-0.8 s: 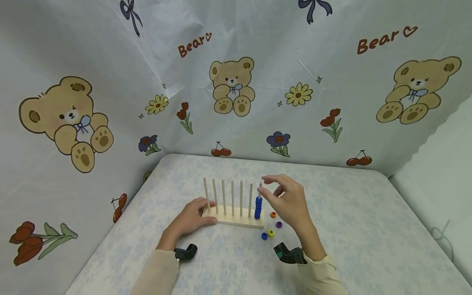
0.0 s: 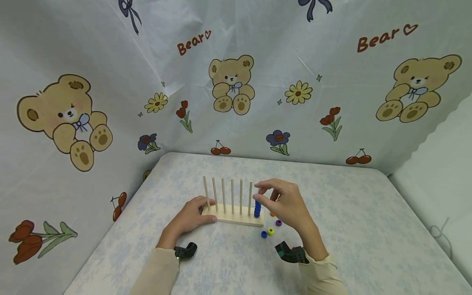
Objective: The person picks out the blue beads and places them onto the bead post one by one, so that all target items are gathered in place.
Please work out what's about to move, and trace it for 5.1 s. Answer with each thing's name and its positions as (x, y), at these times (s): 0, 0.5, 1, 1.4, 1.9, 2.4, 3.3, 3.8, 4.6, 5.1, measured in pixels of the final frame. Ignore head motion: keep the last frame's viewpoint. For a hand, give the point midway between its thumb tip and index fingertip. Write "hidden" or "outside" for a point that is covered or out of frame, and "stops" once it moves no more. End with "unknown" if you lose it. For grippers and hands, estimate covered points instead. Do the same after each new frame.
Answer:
right hand: (258, 193) (259, 199) (259, 207) (261, 215) (259, 222) (261, 228) (266, 237) stops

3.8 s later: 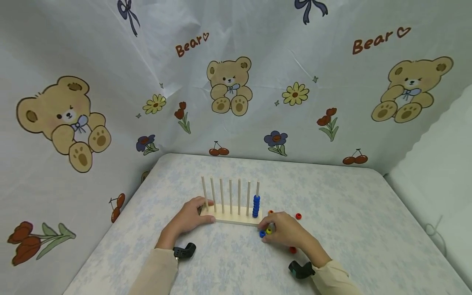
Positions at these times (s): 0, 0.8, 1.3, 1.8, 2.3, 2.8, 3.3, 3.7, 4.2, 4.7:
blue bead: (263, 234) (262, 233) (262, 233) (261, 232) (261, 226) (259, 218) (259, 206) (260, 196) (262, 186) (262, 181)
right hand: (263, 237) (263, 238) (263, 238) (262, 235) (262, 230) (260, 222) (260, 209) (262, 200) (264, 188) (263, 182)

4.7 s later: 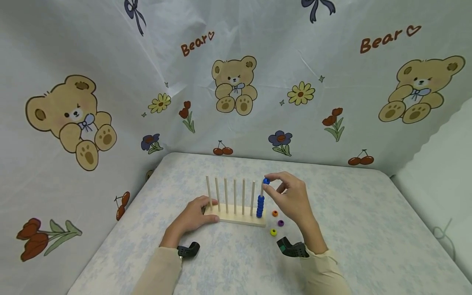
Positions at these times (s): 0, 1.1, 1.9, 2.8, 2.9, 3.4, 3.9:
blue bead: (266, 181) (263, 182) (262, 183) (260, 195) stops
right hand: (267, 183) (263, 183) (263, 185) (264, 184) (264, 184) (268, 183) (282, 183)

